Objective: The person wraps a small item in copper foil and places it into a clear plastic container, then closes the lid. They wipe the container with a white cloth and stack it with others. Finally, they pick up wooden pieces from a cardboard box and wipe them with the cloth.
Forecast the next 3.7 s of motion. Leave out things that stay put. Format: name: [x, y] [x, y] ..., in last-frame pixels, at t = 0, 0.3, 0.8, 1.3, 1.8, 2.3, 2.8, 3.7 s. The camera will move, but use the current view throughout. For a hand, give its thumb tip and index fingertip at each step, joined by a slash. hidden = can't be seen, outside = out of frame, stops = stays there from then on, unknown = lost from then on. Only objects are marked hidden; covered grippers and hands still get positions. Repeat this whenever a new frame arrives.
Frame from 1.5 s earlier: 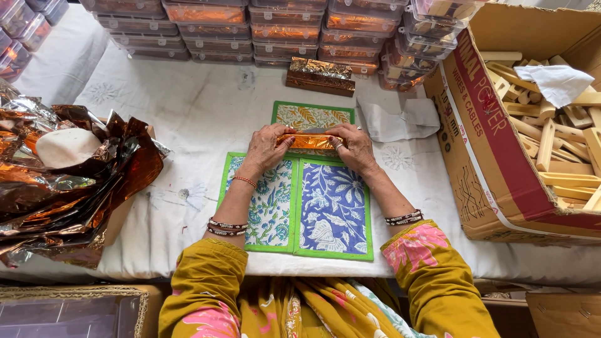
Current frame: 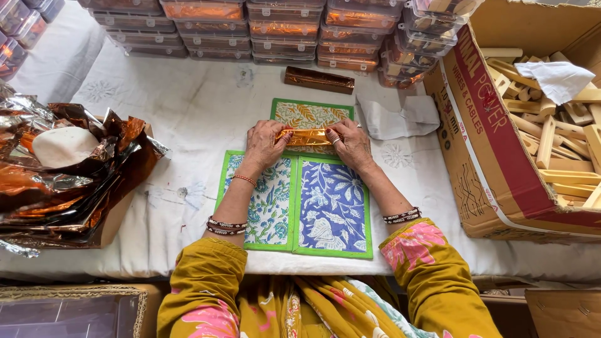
right hand: [328, 131]/[328, 129] [332, 128]/[332, 123] [327, 138]/[328, 131] [331, 133]/[331, 132] [328, 144]/[328, 132] [329, 135]/[327, 128] [360, 116]/[348, 101] [320, 139]/[330, 110]

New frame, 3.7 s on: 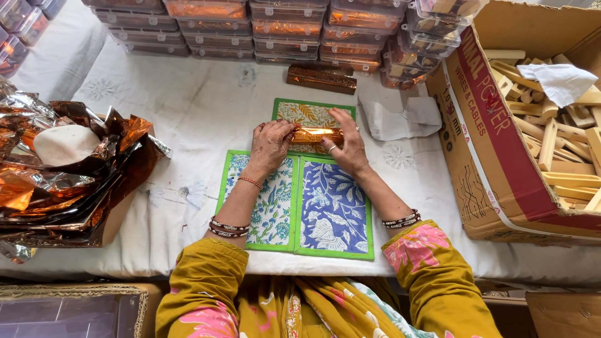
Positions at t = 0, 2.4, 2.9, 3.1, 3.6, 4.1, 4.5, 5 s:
orange foil-wrapped bar: [312, 135] [307, 140] [306, 140] [306, 142] [309, 140] [331, 130] [329, 125] [325, 124]
clear plastic hinged container: hidden outside outside outside [184, 273] [288, 159] [293, 154] [284, 152]
right hand: [322, 140]/[332, 111] [328, 144]/[323, 126] [327, 145]/[322, 127] [326, 144]/[322, 127] [329, 144]/[325, 126] [339, 137]/[339, 120] stops

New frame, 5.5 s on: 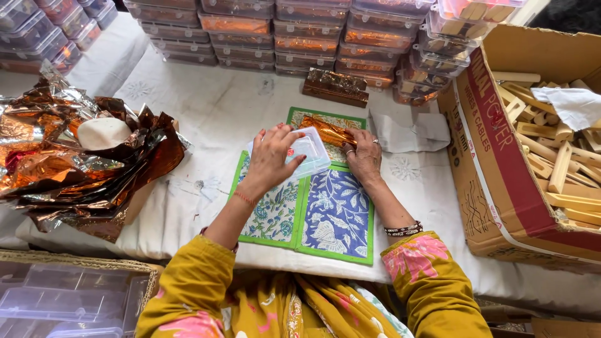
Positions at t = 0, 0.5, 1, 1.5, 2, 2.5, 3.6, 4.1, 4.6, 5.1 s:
clear plastic hinged container: [296, 155] [294, 153] [296, 144] [295, 139] [295, 142] [303, 141] [303, 143] [300, 139] [295, 130] [297, 130]
left hand: [305, 160]/[302, 135] [283, 188]/[282, 140] [293, 176]/[283, 133] [299, 169]/[284, 128] [285, 149]/[251, 125] [292, 153]/[274, 137] [291, 151]/[281, 128] [289, 149]/[278, 126] [280, 141]/[268, 121] [281, 141]/[269, 121]
right hand: [346, 146]/[348, 129] [344, 146]/[351, 128] [330, 143]/[336, 152] [324, 149]/[323, 152] [326, 146]/[328, 145] [332, 142]/[328, 134] [333, 145]/[333, 148] [329, 146]/[329, 150] [313, 160]/[311, 161] [313, 162]/[311, 164]

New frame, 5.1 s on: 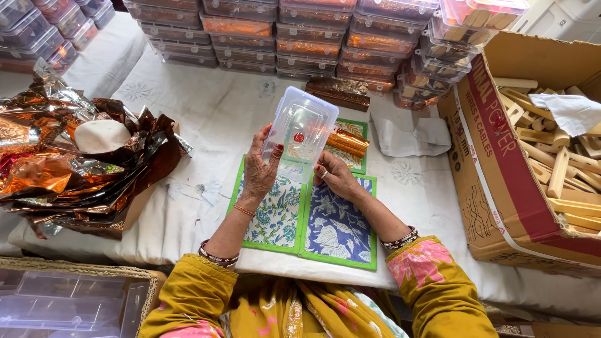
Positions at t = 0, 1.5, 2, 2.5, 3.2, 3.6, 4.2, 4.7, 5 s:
orange foil-wrapped bar: [341, 141] [333, 133] [331, 133] [345, 120] [341, 118] [342, 119] [329, 127] [314, 145] [314, 145]
clear plastic hinged container: [300, 134] [284, 144] [266, 137] [270, 139] [278, 119] [295, 134] [297, 143] [298, 136] [298, 136]
left hand: [284, 146]/[272, 125] [246, 133]/[255, 131] [222, 129]/[234, 127] [236, 130]/[228, 128] [256, 118]/[231, 104] [277, 123]/[251, 96] [299, 137]/[284, 109] [299, 155]/[298, 134] [296, 142]/[297, 134]
right hand: [316, 167]/[313, 168] [348, 139]/[356, 127] [346, 149]/[351, 127] [357, 138]/[364, 125] [356, 137]/[360, 122] [359, 135]/[363, 122] [348, 141]/[351, 128] [333, 153]/[334, 140] [336, 149]/[336, 138]

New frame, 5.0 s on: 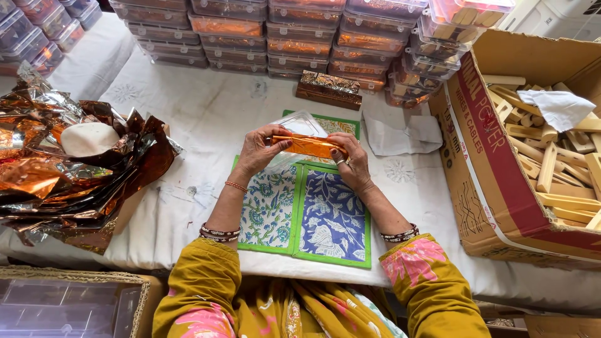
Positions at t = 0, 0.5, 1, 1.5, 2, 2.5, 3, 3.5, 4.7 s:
orange foil-wrapped bar: [308, 146] [303, 139] [324, 120] [343, 113] [351, 108] [310, 153] [303, 163] [304, 161] [303, 166]
clear plastic hinged container: [292, 136] [292, 136] [292, 136] [290, 142] [282, 133] [297, 139] [300, 144] stops
left hand: [290, 144]/[291, 136] [280, 129]/[278, 125] [270, 132]/[261, 110] [268, 175]/[264, 125] [246, 120]/[254, 123] [255, 122]/[269, 126] [260, 124]/[273, 128] [259, 123]/[274, 127] [265, 124]/[279, 128]
right hand: [330, 149]/[329, 139] [324, 154]/[328, 136] [345, 139]/[350, 122] [361, 130]/[362, 121] [368, 130]/[365, 122] [336, 149]/[331, 141] [330, 156]/[325, 151] [328, 153]/[327, 148] [330, 160]/[327, 157]

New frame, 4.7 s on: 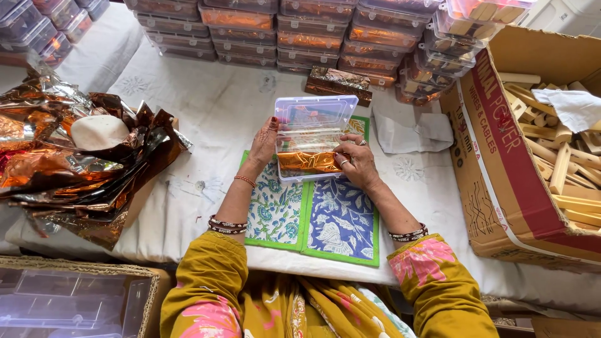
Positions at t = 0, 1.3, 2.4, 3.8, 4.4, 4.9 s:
orange foil-wrapped bar: [311, 161] [312, 165] [320, 172] stops
clear plastic hinged container: [313, 141] [314, 141] [318, 159] stops
dark copper foil-wrapped bar: [339, 88] [339, 88] [339, 88] [342, 149] [337, 148] [366, 121]
left hand: [274, 118]/[288, 122] [271, 115]/[289, 123] [270, 108]/[285, 124] [325, 165]/[321, 118] [317, 155]/[309, 137] [274, 175]/[288, 137]
right hand: [339, 157]/[336, 153] [293, 167]/[292, 158] [351, 95]/[364, 68] [371, 152]/[365, 147] [362, 161]/[362, 141] [393, 142]/[392, 131]

